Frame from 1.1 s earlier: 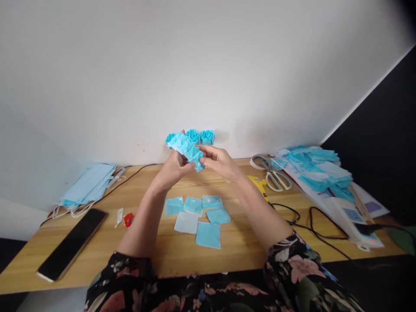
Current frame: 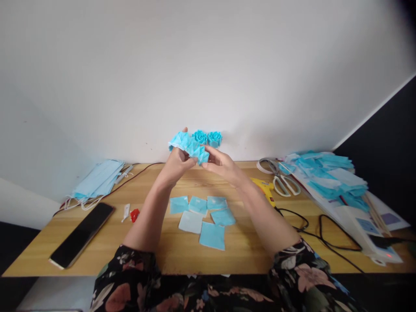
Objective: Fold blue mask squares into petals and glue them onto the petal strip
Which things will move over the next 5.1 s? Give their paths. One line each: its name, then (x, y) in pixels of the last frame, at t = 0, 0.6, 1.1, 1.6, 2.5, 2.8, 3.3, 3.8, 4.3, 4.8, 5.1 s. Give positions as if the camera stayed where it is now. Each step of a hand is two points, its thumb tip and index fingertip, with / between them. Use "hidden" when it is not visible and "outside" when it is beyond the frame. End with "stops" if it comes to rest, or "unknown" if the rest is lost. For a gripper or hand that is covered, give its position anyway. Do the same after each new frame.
blue petal strip: (190, 146) (172, 135) (177, 138) (178, 137) (218, 167) (214, 167) (208, 154) (200, 153) (210, 163) (206, 169) (215, 167)
left hand: (202, 157)/(188, 126) (185, 150)/(170, 113) (194, 149)/(180, 114) (195, 153)/(179, 115) (228, 187)/(231, 171) (225, 185)/(222, 183) (195, 144)/(203, 147) (199, 146)/(203, 144) (205, 148)/(210, 156) (209, 153)/(203, 160) (208, 148)/(216, 161)
right hand: (201, 162)/(195, 145) (203, 192)/(197, 189) (213, 219)/(201, 209) (230, 174)/(226, 173) (233, 140)/(207, 154) (214, 154)/(208, 135) (215, 152)/(210, 136) (221, 139)/(209, 137) (215, 146)/(217, 151) (219, 142)/(213, 146) (229, 139)/(228, 144)

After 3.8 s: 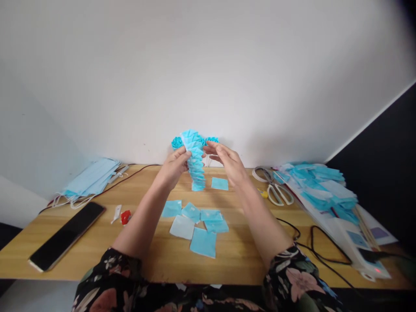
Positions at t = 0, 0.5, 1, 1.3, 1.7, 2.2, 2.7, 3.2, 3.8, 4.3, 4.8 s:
blue petal strip: (196, 158) (205, 168) (201, 173) (210, 172) (227, 171) (251, 157) (239, 160) (208, 180) (208, 179) (202, 162) (204, 164)
left hand: (196, 151)/(199, 150) (201, 153)/(205, 161) (205, 158)/(199, 165) (204, 153)/(211, 166) (214, 166)/(220, 182) (222, 188)/(227, 189) (212, 163)/(216, 169) (207, 159)/(206, 163) (209, 162)/(203, 169) (196, 148)/(194, 157) (200, 157)/(199, 147)
right hand: (217, 145)/(206, 143) (211, 152)/(213, 157) (215, 148)/(209, 152) (224, 145)/(224, 150) (247, 138)/(246, 143) (286, 124)/(277, 136) (260, 130)/(252, 141) (215, 149)/(215, 157) (212, 151)/(209, 142) (207, 157)/(203, 141) (210, 152)/(206, 137)

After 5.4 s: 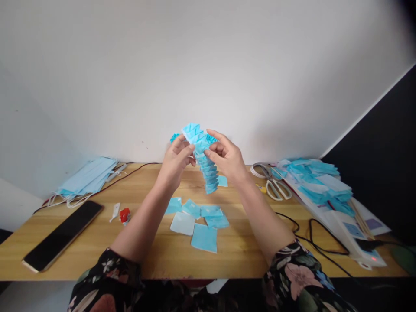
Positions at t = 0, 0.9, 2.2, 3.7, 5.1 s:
blue petal strip: (204, 156) (205, 159) (203, 177) (201, 166) (205, 171)
left hand: (196, 145)/(195, 137) (195, 142)/(196, 139) (208, 157)/(202, 162) (198, 145)/(195, 155) (206, 156)/(199, 159)
right hand: (204, 151)/(204, 132) (206, 148)/(205, 131) (209, 145)/(205, 134) (207, 148)/(204, 134) (212, 142)/(209, 130)

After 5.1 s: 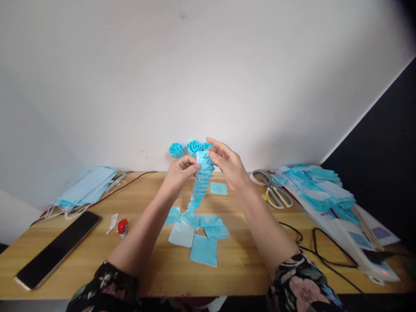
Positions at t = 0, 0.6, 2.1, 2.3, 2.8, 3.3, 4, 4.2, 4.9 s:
blue petal strip: (202, 180) (199, 170) (201, 175) (202, 175) (200, 170) (201, 171) (203, 170) (204, 167) (202, 166)
left hand: (202, 166)/(196, 169) (195, 157)/(190, 162) (199, 160)/(192, 170) (197, 156)/(194, 169) (195, 158)/(193, 165) (196, 157)/(193, 165) (199, 158)/(195, 165) (200, 162)/(195, 165) (190, 151)/(192, 162)
right hand: (208, 153)/(205, 140) (206, 155)/(202, 143) (210, 152)/(206, 139) (205, 157)/(205, 139) (212, 149)/(207, 138) (205, 156)/(202, 141) stops

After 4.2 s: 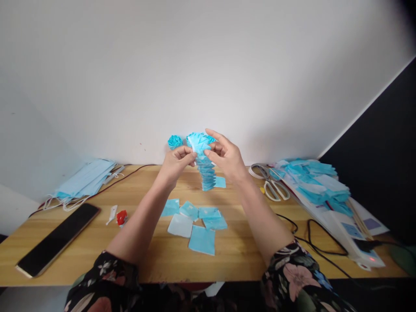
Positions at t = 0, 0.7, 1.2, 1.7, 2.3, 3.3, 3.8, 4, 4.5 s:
blue petal strip: (204, 159) (202, 158) (199, 156) (202, 157) (199, 157) (161, 172) (154, 172) (151, 172) (155, 175)
blue mask square: (171, 207) (171, 207) (171, 207) (171, 207) (171, 207) (171, 207) (171, 207) (165, 219) (169, 218)
left hand: (200, 153)/(194, 157) (190, 142)/(192, 154) (193, 150)/(191, 148) (193, 146)/(194, 143) (193, 151)/(191, 140) (154, 171)/(150, 165) (147, 171)/(142, 167) (143, 171)/(137, 170) (145, 171)/(138, 173)
right hand: (204, 151)/(203, 131) (205, 150)/(205, 130) (208, 144)/(206, 129) (204, 150)/(204, 131) (236, 145)/(232, 130) (195, 210)/(186, 200) (175, 213)/(169, 201) (176, 234)/(167, 220) (205, 211)/(197, 201)

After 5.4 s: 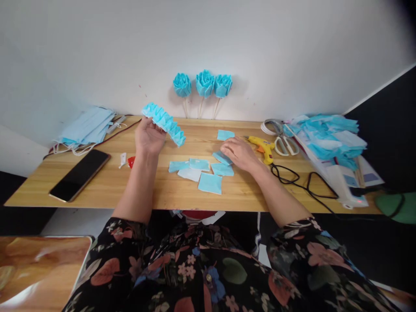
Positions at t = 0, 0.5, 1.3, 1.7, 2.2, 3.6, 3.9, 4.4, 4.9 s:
blue petal strip: (164, 122) (167, 123) (187, 127) (204, 132) (203, 119) (191, 122) (191, 125) (194, 125) (204, 130)
left hand: (153, 116)/(149, 118) (154, 114)/(151, 117) (181, 121)/(179, 117) (200, 124)/(199, 115) (203, 118)/(198, 101) (187, 121)/(181, 104) (187, 121)/(182, 105) (191, 124)/(187, 107) (200, 127)/(196, 108)
right hand: (219, 149)/(218, 153) (196, 176)/(195, 171) (220, 146)/(212, 145) (207, 132)/(205, 133) (208, 114)/(203, 120) (238, 110)/(245, 97) (225, 124)/(230, 112) (220, 125)/(212, 121) (206, 135)/(212, 142)

